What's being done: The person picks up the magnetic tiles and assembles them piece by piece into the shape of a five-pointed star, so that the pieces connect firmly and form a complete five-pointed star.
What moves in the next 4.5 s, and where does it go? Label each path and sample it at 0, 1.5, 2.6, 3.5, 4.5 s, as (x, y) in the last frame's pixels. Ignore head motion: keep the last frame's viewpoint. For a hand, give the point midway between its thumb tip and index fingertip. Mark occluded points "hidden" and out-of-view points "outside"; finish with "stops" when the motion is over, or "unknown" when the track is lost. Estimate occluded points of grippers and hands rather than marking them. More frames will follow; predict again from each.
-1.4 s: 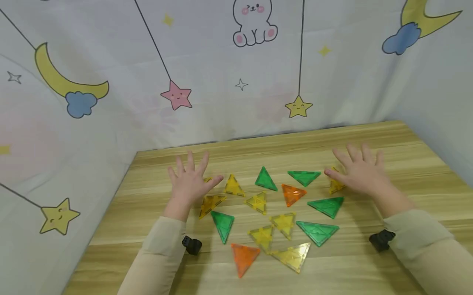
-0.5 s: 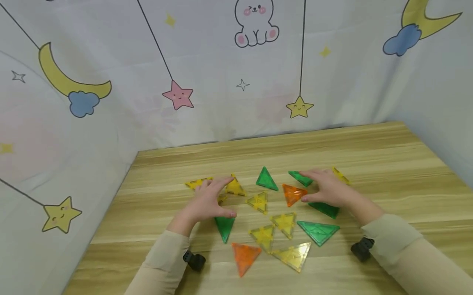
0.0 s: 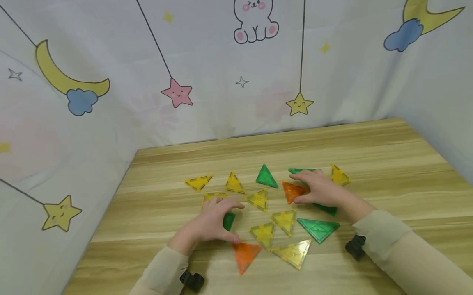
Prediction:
orange triangle tile: (246, 255) (247, 255) (242, 202) (251, 196) (245, 201)
orange triangle tile: (293, 192) (292, 190) (279, 199) (267, 199) (257, 197)
left hand: (239, 221) (247, 257) (241, 202) (255, 194) (240, 189)
right hand: (286, 187) (281, 189) (268, 198) (258, 188) (255, 194)

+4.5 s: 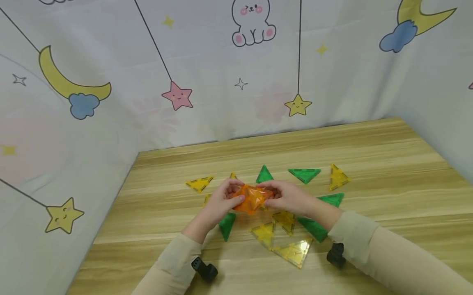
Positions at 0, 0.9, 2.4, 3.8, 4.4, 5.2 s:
orange triangle tile: (245, 201) (234, 218) (228, 258) (232, 265) (223, 272) (223, 272)
orange triangle tile: (257, 197) (249, 213) (248, 245) (249, 248) stops
small yellow triangle tile: (259, 199) (259, 199) (263, 198) (268, 228) (269, 249) (264, 256)
small yellow triangle tile: (264, 233) (264, 233) (264, 233) (264, 233) (264, 233) (257, 226)
left hand: (240, 190) (236, 204) (234, 240) (243, 251) (243, 251) (253, 254)
right hand: (254, 194) (257, 198) (255, 198) (260, 229) (261, 250) (253, 228)

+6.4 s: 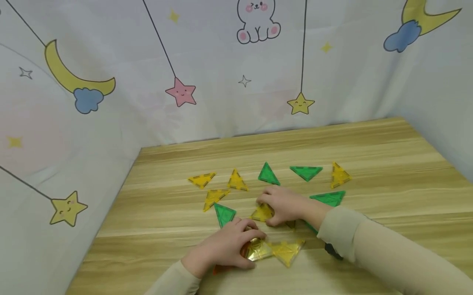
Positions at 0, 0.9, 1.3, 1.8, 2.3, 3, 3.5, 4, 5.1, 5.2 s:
orange triangle tile: (220, 268) (220, 268) (220, 268) (233, 262) (230, 258) (231, 257) (230, 259) (230, 259) (225, 265) (222, 265)
orange triangle tile: hidden hidden hidden (246, 241) (241, 237) (237, 233) (236, 238) (236, 238) (235, 242) (231, 242)
small yellow triangle tile: (258, 250) (257, 250) (258, 249) (258, 239) (252, 234) (255, 234) (252, 234) (251, 236) (251, 243) (247, 242)
small yellow triangle tile: (263, 213) (277, 245) (295, 258) (278, 253) (266, 253) (264, 251) (263, 253) (262, 256) (260, 255) (257, 253)
green triangle tile: (225, 214) (225, 214) (225, 214) (225, 214) (225, 214) (225, 214) (229, 219) (248, 207) (249, 203) (249, 203)
left hand: (256, 248) (254, 247) (255, 246) (255, 239) (250, 234) (241, 225) (229, 215) (242, 203) (245, 246) (241, 245)
right hand: (257, 211) (271, 243) (289, 253) (274, 247) (262, 248) (271, 228) (254, 241) (253, 248) (278, 218) (275, 219)

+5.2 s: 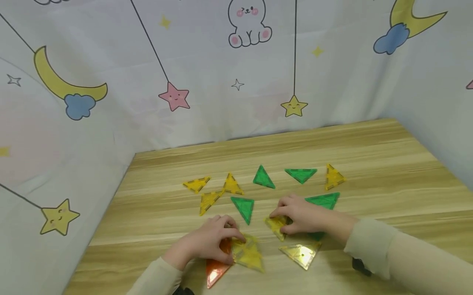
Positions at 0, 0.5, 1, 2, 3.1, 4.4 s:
orange triangle tile: (217, 271) (207, 264) (207, 264) (210, 263) (211, 265) (200, 264)
orange triangle tile: (225, 247) (211, 239) (212, 238) (213, 237) (214, 239) (205, 240)
small yellow triangle tile: (242, 247) (223, 234) (223, 234) (224, 231) (225, 232) (217, 234)
small yellow triangle tile: (252, 257) (236, 240) (237, 239) (237, 236) (239, 236) (231, 240)
small yellow triangle tile: (277, 225) (269, 234) (265, 248) (251, 253) (242, 255) (230, 260)
green triangle tile: (317, 235) (317, 235) (317, 235) (317, 235) (317, 235) (306, 221)
left hand: (236, 250) (223, 238) (223, 236) (223, 234) (224, 237) (215, 239)
right hand: (270, 222) (262, 231) (257, 248) (255, 245) (255, 235) (287, 222)

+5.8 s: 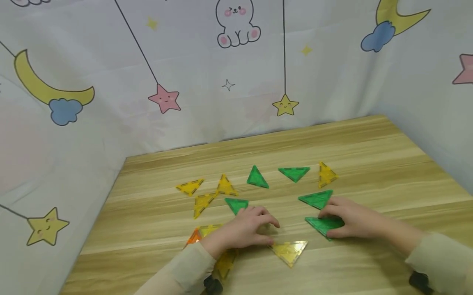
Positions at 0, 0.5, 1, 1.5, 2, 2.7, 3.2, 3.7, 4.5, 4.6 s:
pale yellow right-triangle tile: (290, 251) (291, 251) (275, 246) (275, 247) (275, 247) (275, 246) (274, 246) (275, 245) (275, 238) (274, 235)
yellow right-triangle tile: (326, 174) (326, 174) (326, 174) (314, 178) (309, 186) (308, 188) (307, 187) (311, 187) (305, 199) (300, 205)
green triangle tile: (324, 225) (333, 226) (333, 226) (333, 226) (333, 226) (333, 226) (343, 254) (347, 264) stops
green triangle tile: (318, 199) (318, 199) (318, 199) (318, 199) (318, 199) (314, 205) (316, 214) (328, 209) (332, 202) (333, 200)
right hand: (316, 226) (318, 208) (318, 173) (305, 178) (301, 185) (307, 200) (305, 198) (321, 203) (297, 199) (292, 205)

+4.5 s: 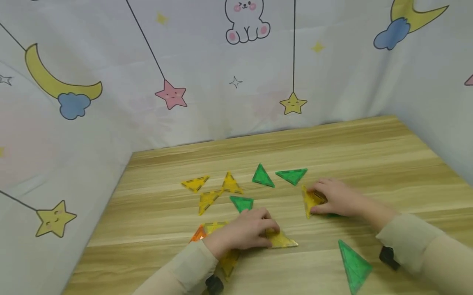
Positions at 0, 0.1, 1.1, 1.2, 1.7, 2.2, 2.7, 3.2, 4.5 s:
pale yellow right-triangle tile: (280, 238) (280, 235) (275, 221) (273, 221) (276, 221) (273, 220) (272, 220) hidden (266, 214)
yellow right-triangle tile: (311, 200) (306, 206) (287, 218) (286, 219) (288, 222) (286, 221) (285, 220) (289, 222) hidden
green triangle tile: (354, 266) (354, 266) (354, 266) (354, 266) (353, 266) (341, 252) (330, 235) (325, 224) (320, 227)
green triangle tile: (346, 205) (348, 204) (348, 204) (348, 204) (348, 204) (348, 204) (348, 204) (345, 207) (339, 223)
left hand: (271, 237) (269, 231) (271, 220) (272, 219) (276, 219) (273, 218) (269, 219) (293, 224) (310, 224)
right hand: (303, 200) (298, 205) (278, 216) (278, 216) (318, 225) (316, 234) (315, 224) (325, 200) (320, 220)

